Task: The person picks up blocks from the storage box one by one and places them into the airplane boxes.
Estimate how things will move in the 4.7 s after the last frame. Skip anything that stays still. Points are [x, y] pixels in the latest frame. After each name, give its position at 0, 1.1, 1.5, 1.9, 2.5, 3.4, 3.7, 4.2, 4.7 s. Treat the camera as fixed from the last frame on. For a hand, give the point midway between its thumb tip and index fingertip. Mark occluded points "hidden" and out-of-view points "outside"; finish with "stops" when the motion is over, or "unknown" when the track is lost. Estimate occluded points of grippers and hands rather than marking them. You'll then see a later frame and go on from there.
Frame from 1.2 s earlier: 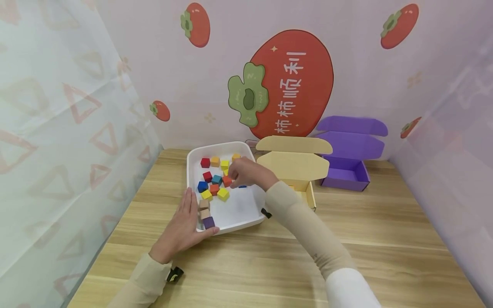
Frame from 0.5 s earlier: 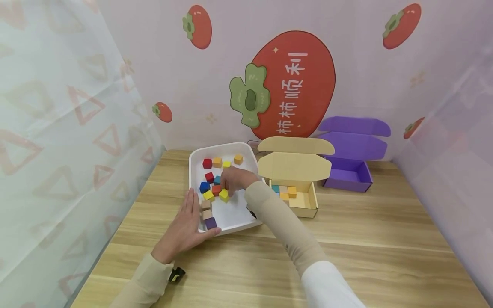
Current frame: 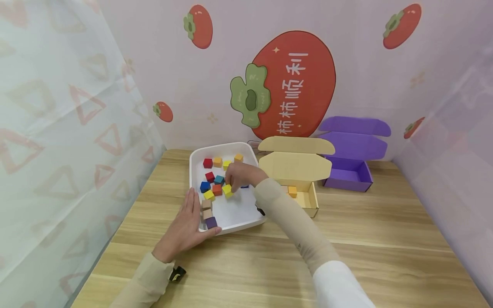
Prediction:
yellow cube block: [227, 191] [294, 189] [293, 195] stops
purple cube block: [211, 222] [211, 222] [211, 222] [211, 222] [211, 222] [211, 222] [215, 220] [253, 202] [296, 197]
right hand: [227, 191] [298, 191] [297, 197] [296, 199] [261, 201] [210, 224] [214, 222] [254, 205] [299, 199]

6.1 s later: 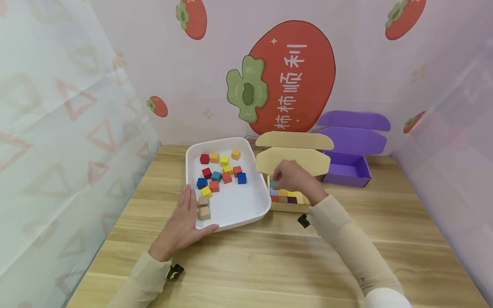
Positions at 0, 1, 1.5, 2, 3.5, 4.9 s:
blue cube block: [242, 178] [242, 178] [238, 181] [243, 178] [296, 187] [298, 187]
right hand: [274, 188] [235, 170] [236, 172] [245, 178] [302, 183] [237, 174]

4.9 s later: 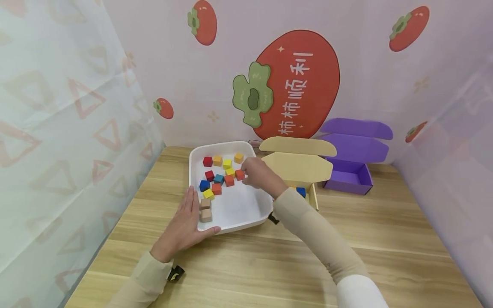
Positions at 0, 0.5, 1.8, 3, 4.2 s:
orange-red cube block: [240, 175] hidden [244, 175] [303, 196] hidden
right hand: [241, 177] [234, 169] [244, 177] [306, 201] [267, 200]

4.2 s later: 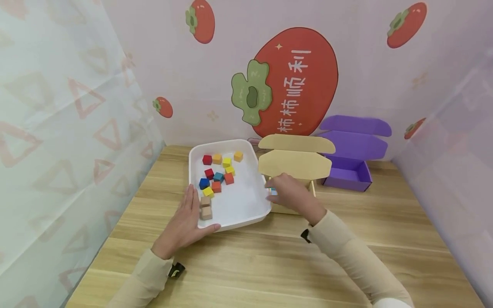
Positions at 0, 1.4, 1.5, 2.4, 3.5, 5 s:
natural wood cube block: [206, 213] [214, 211] [219, 209] [295, 192] [302, 202] [294, 170]
right hand: [266, 197] [213, 214] [218, 212] [296, 195] [309, 202] [307, 202]

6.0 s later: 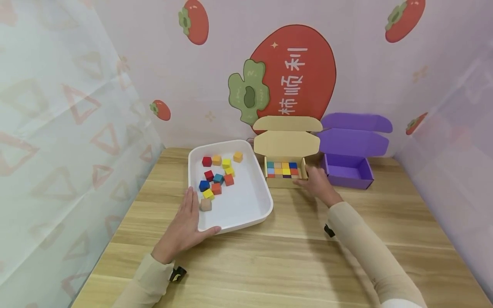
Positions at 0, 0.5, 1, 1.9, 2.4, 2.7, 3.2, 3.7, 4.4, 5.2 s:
purple cardboard mailer box: [351, 151] [351, 151] [351, 151] [351, 153] [355, 154] [359, 160] [350, 172] [334, 182] [325, 183] [321, 184]
right hand: [299, 179] [297, 170] [328, 173] [371, 176] [376, 181] [384, 190] [376, 205] [360, 218] [351, 197] [338, 202]

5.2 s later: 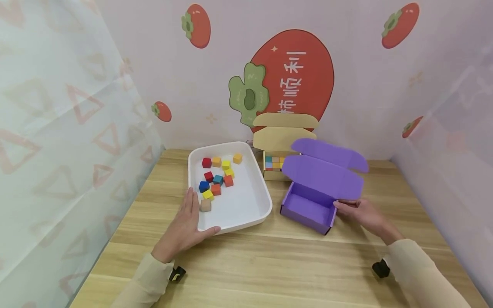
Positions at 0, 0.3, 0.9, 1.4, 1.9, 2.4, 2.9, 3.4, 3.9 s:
right hand: [336, 203] [334, 204] [320, 215] [316, 225] [290, 237] [259, 187] [233, 173] [224, 180] [227, 177]

